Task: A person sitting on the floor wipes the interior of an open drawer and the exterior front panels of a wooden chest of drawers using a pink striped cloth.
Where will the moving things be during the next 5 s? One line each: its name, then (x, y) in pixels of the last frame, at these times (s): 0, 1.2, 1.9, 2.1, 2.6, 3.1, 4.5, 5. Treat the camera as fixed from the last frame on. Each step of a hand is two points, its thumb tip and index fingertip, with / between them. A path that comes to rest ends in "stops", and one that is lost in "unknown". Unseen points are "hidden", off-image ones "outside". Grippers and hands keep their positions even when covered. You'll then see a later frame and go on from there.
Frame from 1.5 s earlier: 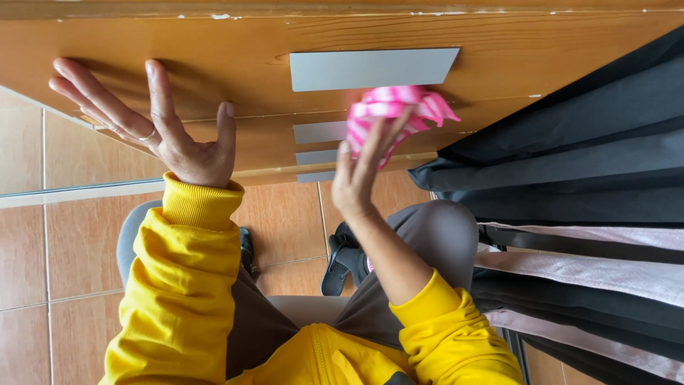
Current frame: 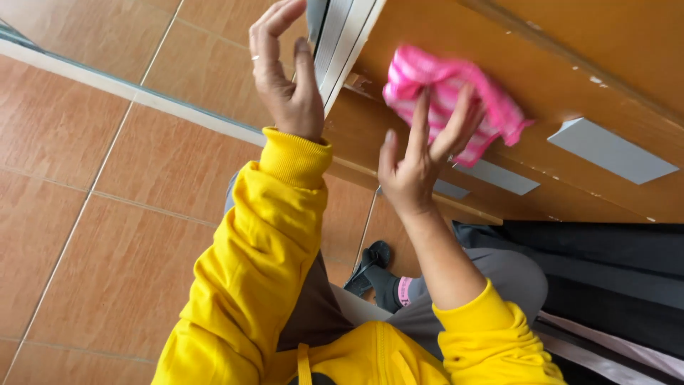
pink striped cloth: (449, 98) (394, 115) (459, 113) (418, 122) (409, 123) (397, 129) (514, 162) (537, 180)
left hand: (305, 43)/(303, 8) (343, 43)/(333, 11) (382, 60)/(337, 16) (383, 59)/(338, 17) (380, 57)/(333, 14) (380, 55)/(336, 13) (438, 110)/(448, 105) (448, 128)/(492, 111)
right hand: (393, 129)/(422, 92) (357, 145)/(374, 106) (404, 142)/(440, 106) (382, 155)/(406, 117) (371, 160)/(392, 119) (364, 164)/(384, 125) (461, 168)/(527, 157) (489, 178)/(545, 178)

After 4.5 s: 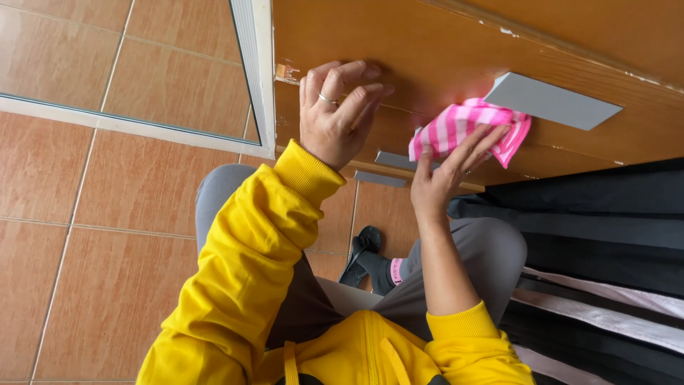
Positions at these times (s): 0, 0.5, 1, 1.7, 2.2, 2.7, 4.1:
pink striped cloth: (470, 130) (498, 145) (511, 155) (573, 182) (416, 164) (446, 169) (488, 180)
left hand: (381, 90)/(388, 83) (400, 106)/(436, 83) (399, 104)/(447, 86) (413, 116)/(445, 87) (423, 113)/(445, 85) (412, 120)/(442, 89) (426, 114)/(455, 87)
right hand: (421, 144)/(481, 124) (453, 150)/(505, 142) (473, 157)/(519, 156) (582, 178)/(577, 172) (428, 168)/(423, 160) (458, 173)/(474, 159) (496, 188)/(520, 170)

